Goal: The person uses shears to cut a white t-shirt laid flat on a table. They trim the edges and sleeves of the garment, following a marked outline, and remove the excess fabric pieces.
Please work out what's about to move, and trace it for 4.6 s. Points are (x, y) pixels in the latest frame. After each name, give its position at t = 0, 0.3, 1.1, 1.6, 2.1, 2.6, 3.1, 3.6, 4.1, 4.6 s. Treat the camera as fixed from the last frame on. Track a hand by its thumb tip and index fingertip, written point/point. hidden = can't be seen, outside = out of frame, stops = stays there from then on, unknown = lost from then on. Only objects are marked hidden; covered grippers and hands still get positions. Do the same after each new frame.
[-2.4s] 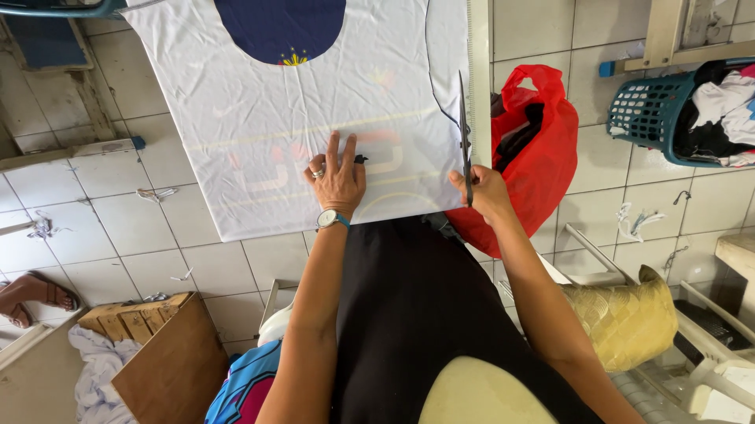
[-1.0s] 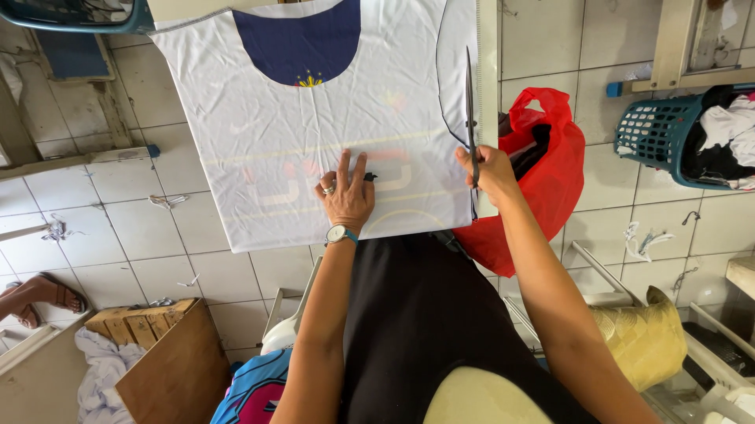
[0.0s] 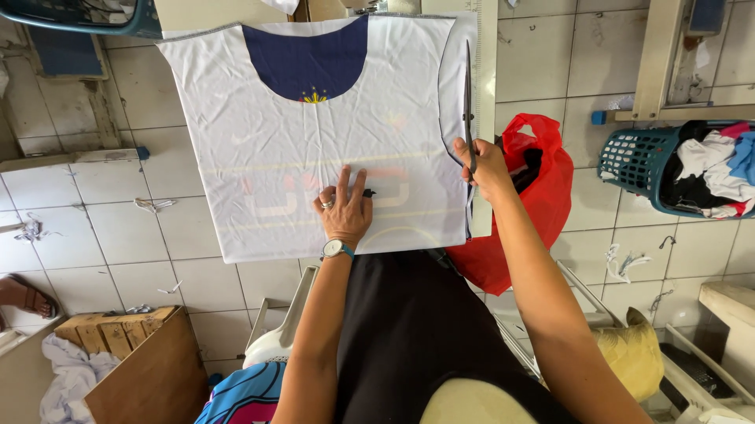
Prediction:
large dark fabric shears: (467, 117) (468, 117) (470, 99) (472, 93) (471, 85) (475, 80) (474, 75) (507, 122) (521, 202) (513, 190)
thin white fabric strip: (470, 212) (470, 212) (470, 212) (470, 212) (470, 212) (470, 212) (470, 212) (491, 212) hidden hidden
right hand: (454, 137)/(467, 162) (457, 137)/(469, 159) (454, 121)/(470, 144) (459, 112)/(470, 139) (457, 107)/(472, 132) (463, 99)/(475, 125) (460, 95)/(475, 120) (477, 162)/(489, 165) (520, 241)/(543, 238) (524, 234)/(550, 225)

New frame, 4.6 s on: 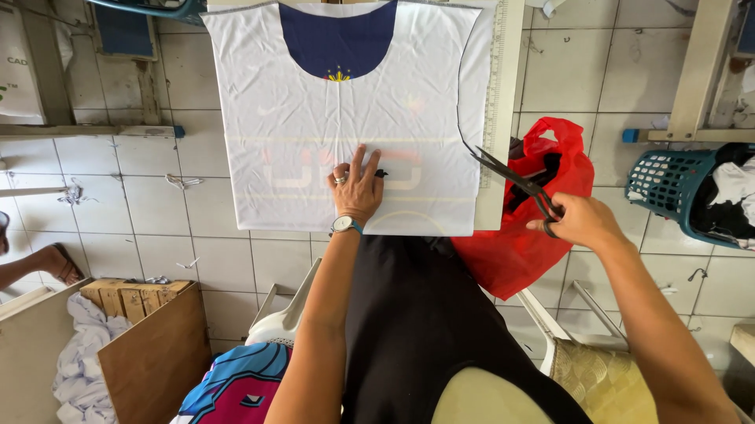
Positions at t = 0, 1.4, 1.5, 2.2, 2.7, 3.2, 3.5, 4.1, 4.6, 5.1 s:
large dark fabric shears: (523, 184) (506, 189) (506, 189) (487, 174) (486, 179) (490, 178) (490, 181) (483, 187) (472, 177) (465, 168)
right hand: (530, 229)/(558, 223) (507, 226)/(528, 224) (507, 226)/(527, 225) (484, 216)/(512, 213) (482, 214)/(502, 219) (482, 218)/(509, 216) (483, 221)/(511, 218) (476, 223)/(496, 228) (461, 213)/(486, 219) (450, 198)/(469, 211)

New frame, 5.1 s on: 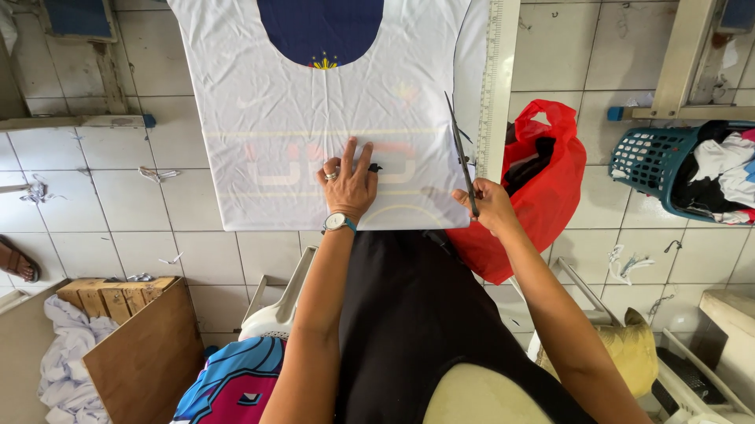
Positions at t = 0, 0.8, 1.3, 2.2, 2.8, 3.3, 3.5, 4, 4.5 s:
large dark fabric shears: (462, 159) (463, 161) (458, 160) (451, 138) (448, 138) (443, 117) (442, 116) (438, 115) (437, 97)
black marker pen: (374, 167) (374, 170) (361, 158) (344, 132) stops
left hand: (366, 169)/(370, 144) (368, 170)/(370, 145) (355, 161)/(356, 135) (336, 133)/(343, 108) stops
right hand: (448, 190)/(468, 204) (447, 196)/(469, 204) (444, 192)/(462, 205) (435, 171)/(455, 184) (432, 167)/(447, 185) (425, 140)/(439, 163) (425, 139)/(437, 163) (419, 134)/(429, 161) (415, 117)/(424, 145)

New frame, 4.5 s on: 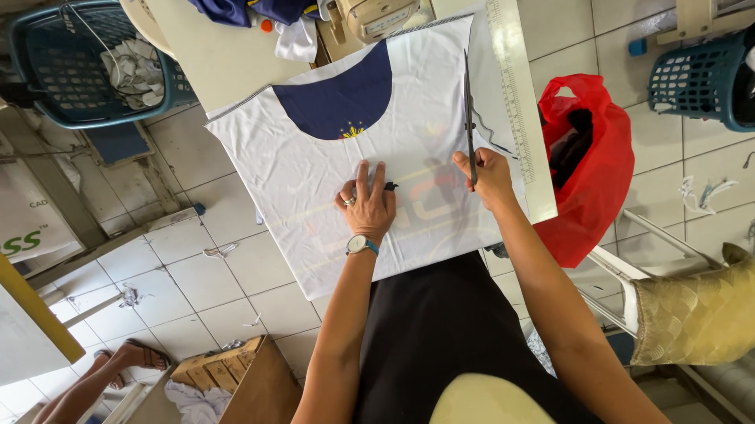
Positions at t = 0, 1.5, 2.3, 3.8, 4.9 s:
large dark fabric shears: (470, 125) (551, 295) (444, 325) (358, 336) (342, 308)
black marker pen: (390, 186) (472, 205) (384, 277) (328, 301) (328, 301)
left hand: (384, 188)/(383, 165) (469, 201)/(483, 170) (384, 282)/(390, 273) (326, 304)/(330, 298) (325, 304)/(330, 299)
right hand: (455, 150)/(471, 171) (519, 317)/(528, 326) (441, 360)/(459, 362) (355, 370)/(372, 375) (336, 340)/(352, 343)

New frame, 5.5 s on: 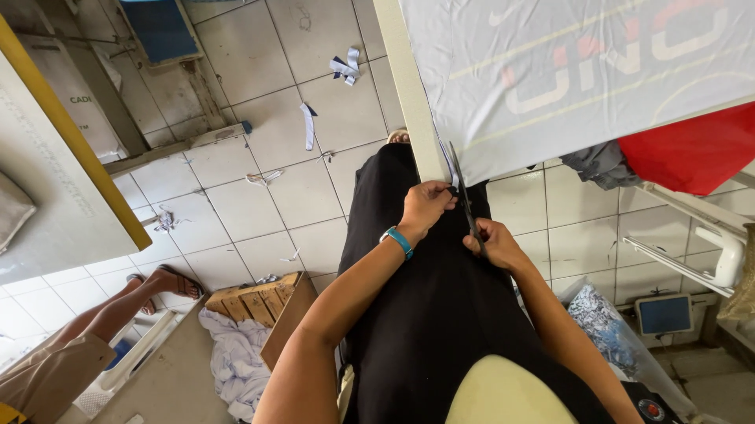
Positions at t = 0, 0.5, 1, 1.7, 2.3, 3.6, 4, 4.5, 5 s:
large dark fabric shears: (465, 200) (464, 198) (459, 188) (457, 176) (454, 156) (447, 110) (445, 101) (433, 64) (430, 52)
thin white fabric strip: (448, 168) (449, 171) (448, 168) (450, 167) (445, 154) (448, 160) (449, 159) (446, 149) (445, 145)
right hand: (460, 237)/(472, 243) (458, 233)/(470, 241) (454, 223)/(468, 234) (450, 205)/(470, 219) (445, 187)/(465, 201) (439, 140)/(462, 160) (439, 130)/(462, 148) (428, 91)/(447, 116) (426, 79)/(446, 104)

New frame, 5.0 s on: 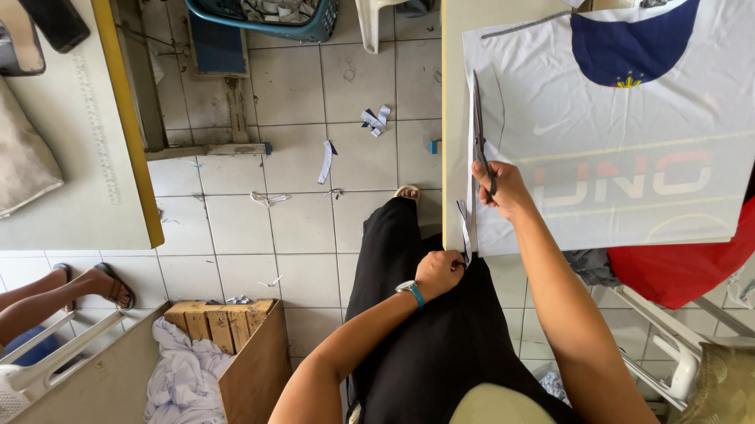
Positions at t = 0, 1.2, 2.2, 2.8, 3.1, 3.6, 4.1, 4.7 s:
large dark fabric shears: (480, 139) (479, 96) (496, 255) (448, 243) (445, 240) (438, 237) stops
black marker pen: hidden hidden (477, 171) (491, 167) (490, 167) (495, 166) (490, 172) (485, 166)
thin white fabric strip: (467, 214) (468, 189) hidden hidden hidden hidden hidden hidden
left hand: (460, 266)/(462, 262) (458, 268)/(461, 265) (470, 174)/(477, 160) (488, 167)/(491, 162) (487, 165)/(494, 160) (495, 165)/(495, 153) (488, 171)/(495, 158) (482, 166)/(489, 157)
right hand: (472, 159)/(483, 183) (470, 114)/(484, 141) (482, 287)/(483, 301) (425, 264)/(421, 281) (425, 257)/(417, 275) (419, 255)/(410, 271) (418, 256)/(408, 271) (415, 254)/(404, 269)

